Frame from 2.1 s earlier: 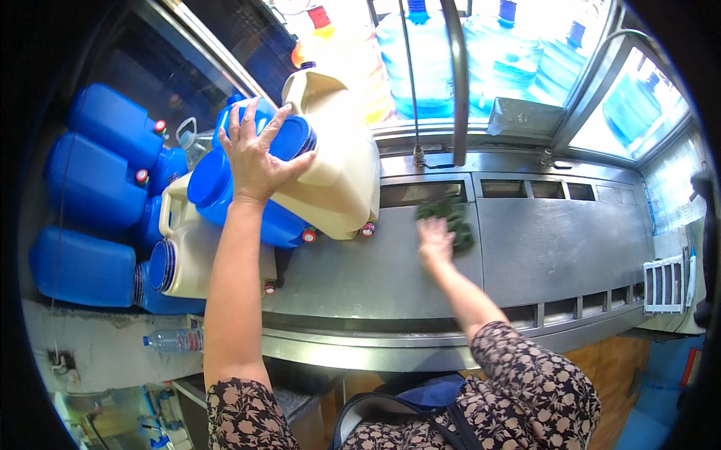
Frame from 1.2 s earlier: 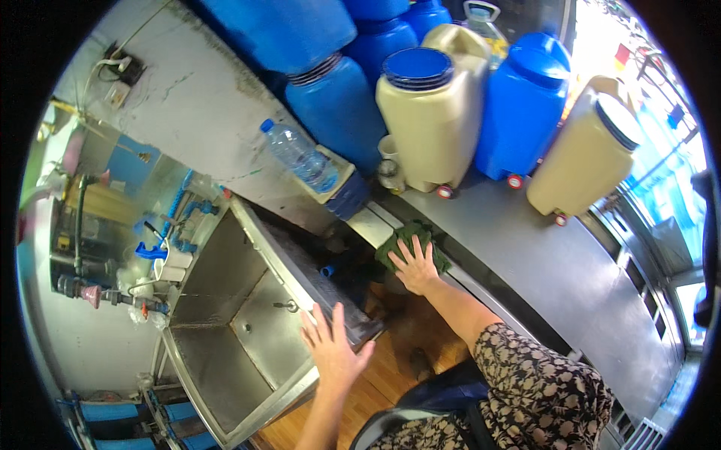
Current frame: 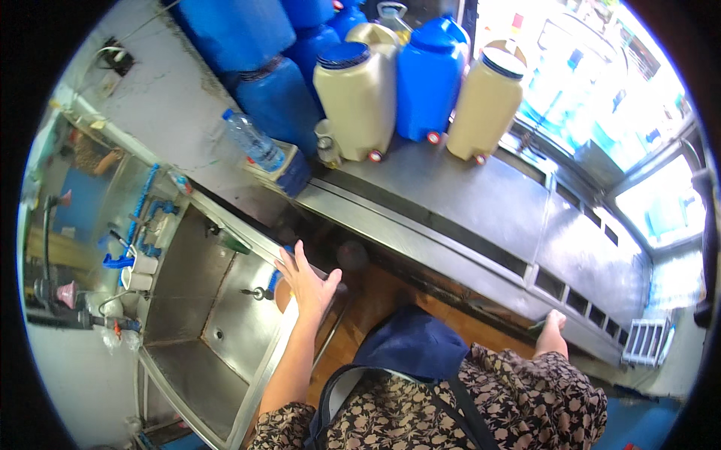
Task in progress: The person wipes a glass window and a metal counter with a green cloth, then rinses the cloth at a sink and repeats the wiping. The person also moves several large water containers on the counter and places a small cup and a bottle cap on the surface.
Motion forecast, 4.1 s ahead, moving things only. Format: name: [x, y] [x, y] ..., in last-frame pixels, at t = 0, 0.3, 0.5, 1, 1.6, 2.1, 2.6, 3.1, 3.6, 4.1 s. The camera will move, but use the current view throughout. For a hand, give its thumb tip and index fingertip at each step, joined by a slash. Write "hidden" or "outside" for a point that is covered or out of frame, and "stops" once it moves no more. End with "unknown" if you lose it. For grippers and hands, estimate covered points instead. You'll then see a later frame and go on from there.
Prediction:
green cloth: [471, 214] [508, 219] [413, 172] [340, 209] [343, 208] [362, 116] [372, 123] stops
clear plastic water bottle: [255, 141] [255, 141] [255, 141] [253, 141] [266, 30] [334, 8] [336, 13] stops
small glass jar: [328, 152] [328, 152] [328, 152] [328, 152] [328, 152] [330, 154] [332, 156] [333, 158] [346, 166] [414, 169]
left hand: [333, 274]/[297, 243] [285, 283]/[271, 274] [265, 272]/[256, 263] [268, 141]/[237, 147] [298, 39]/[253, 32] [365, 42]/[321, 24] [318, 81]/[303, 77] [323, 178]/[319, 161] [327, 173]/[327, 165] [331, 149]/[335, 154]
right hand: [553, 310]/[554, 314] [487, 221]/[494, 217] [403, 192]/[407, 179] [363, 248]/[348, 240] [359, 221]/[353, 218] [361, 128]/[400, 100] [373, 133]/[400, 111] [337, 178]/[351, 163] [336, 174]/[357, 164] [400, 177]/[426, 171]

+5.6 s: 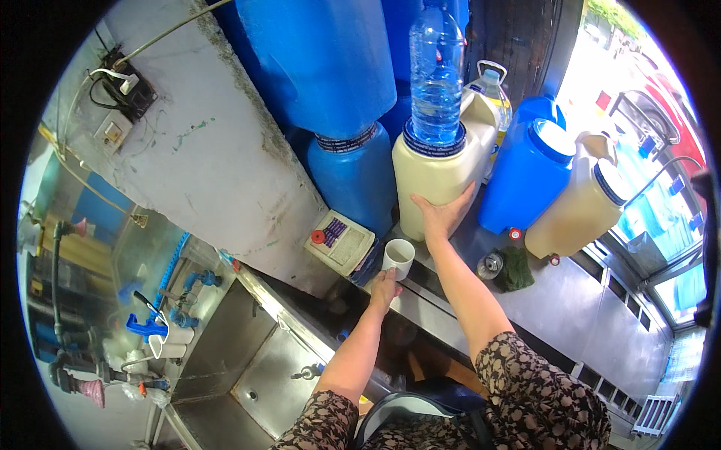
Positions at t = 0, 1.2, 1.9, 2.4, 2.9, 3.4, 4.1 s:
green cloth: [515, 268] [515, 268] [516, 265] [581, 343] [445, 266] [499, 276] [499, 276]
small glass jar: [490, 265] [490, 265] [490, 265] [491, 262] [420, 258] [466, 287] [545, 428]
white mug: [398, 258] [452, 258] [469, 227] stops
left hand: [392, 267]/[395, 274] [436, 265]/[435, 277] [448, 246]/[444, 241] [492, 276]/[474, 256] [432, 264]/[401, 255] [471, 303]/[446, 274] [477, 424]/[502, 378]
right hand: [414, 198]/[475, 184] [523, 168]/[558, 134] [503, 288]/[506, 269] [569, 340]/[583, 335] [445, 284]/[434, 269] [470, 318]/[474, 273] [516, 421]/[541, 404]

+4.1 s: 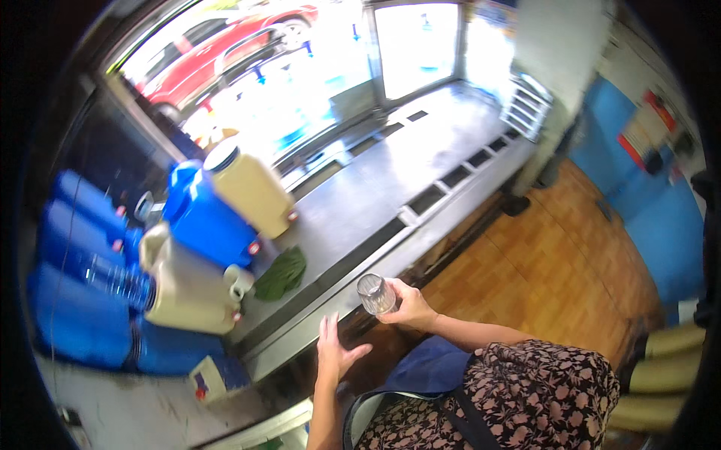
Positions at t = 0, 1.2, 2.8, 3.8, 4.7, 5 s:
small glass jar: [376, 295] [601, 224] [517, 147] [482, 151] [468, 137] [468, 137]
left hand: [370, 350]/[332, 315] [474, 261]/[475, 256] [493, 304]/[484, 303] [486, 161]/[469, 158] [470, 157]/[450, 154] [495, 192]/[484, 191]
right hand: [379, 314]/[380, 281] [586, 233]/[593, 228] [510, 157]/[513, 148] [508, 156]/[508, 153] stops

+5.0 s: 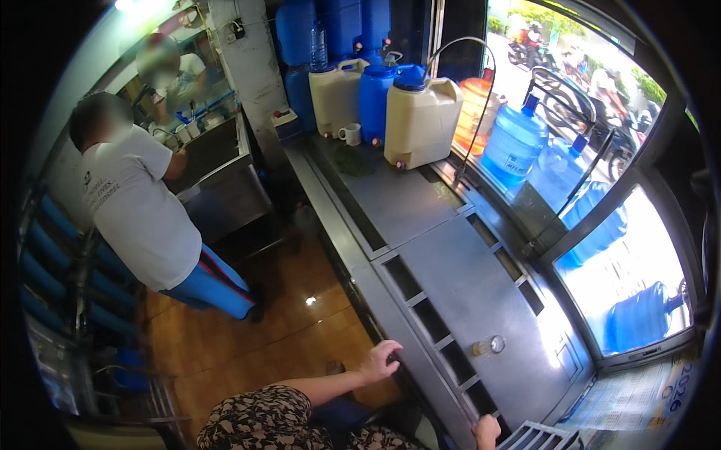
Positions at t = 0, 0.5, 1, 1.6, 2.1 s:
pink blister pack: hidden [302, 263] [270, 235] [261, 207] [303, 269]
left hand: [399, 362]/[401, 346] [283, 273]/[302, 280] [260, 234]/[263, 235] [250, 202]/[256, 211] [308, 269]/[312, 270]
right hand: [476, 423]/[480, 423] [317, 260]/[314, 260] [273, 225]/[276, 226] [267, 202]/[268, 202] [306, 276]/[312, 274]

